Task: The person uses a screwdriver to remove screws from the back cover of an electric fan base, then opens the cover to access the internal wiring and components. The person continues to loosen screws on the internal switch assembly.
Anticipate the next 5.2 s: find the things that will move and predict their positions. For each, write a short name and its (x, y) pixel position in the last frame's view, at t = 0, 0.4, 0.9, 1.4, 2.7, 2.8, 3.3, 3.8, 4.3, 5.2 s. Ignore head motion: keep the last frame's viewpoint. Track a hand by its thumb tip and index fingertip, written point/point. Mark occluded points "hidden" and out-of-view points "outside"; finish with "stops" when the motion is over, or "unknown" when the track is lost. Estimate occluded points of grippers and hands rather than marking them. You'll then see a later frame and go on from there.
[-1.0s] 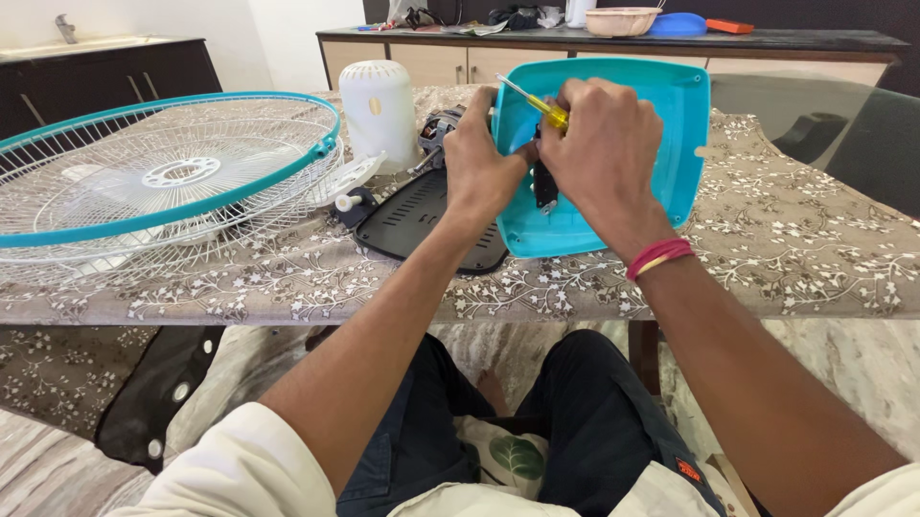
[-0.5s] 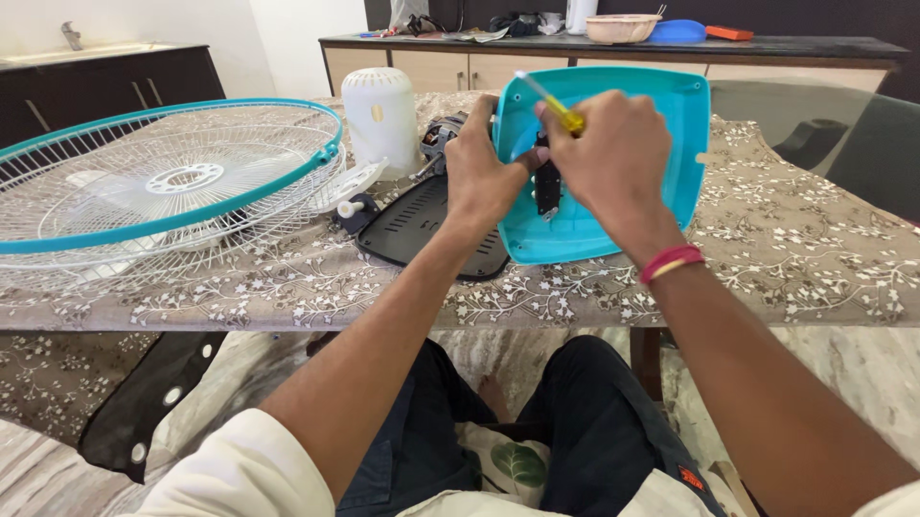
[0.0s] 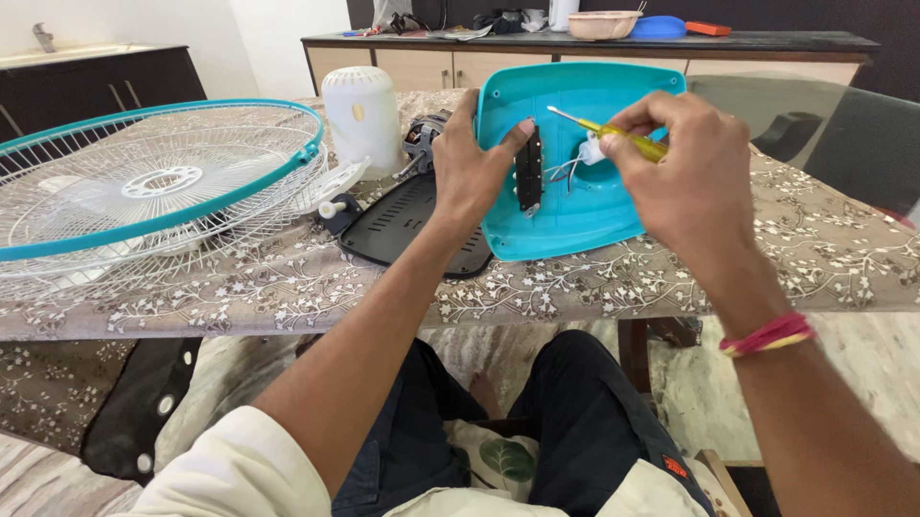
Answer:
yellow-handled screwdriver: (609, 134) (590, 146) (588, 143) (589, 141) (587, 139) (576, 141) (593, 140) (586, 139) (581, 137) (575, 139)
left hand: (529, 127)/(491, 98) (528, 123)/(493, 98) (527, 122)/(493, 98) (528, 127)/(492, 95) (533, 133)/(496, 97) (534, 134)/(495, 95) (537, 137)/(494, 98) stops
right hand: (609, 138)/(618, 128) (580, 139)/(583, 130) (572, 141)/(572, 126) (574, 138)/(574, 123) (567, 122)/(600, 136) (577, 132)/(607, 162) (556, 126)/(593, 115) (544, 133)/(591, 123) (537, 139)/(588, 135) (571, 123)/(608, 161)

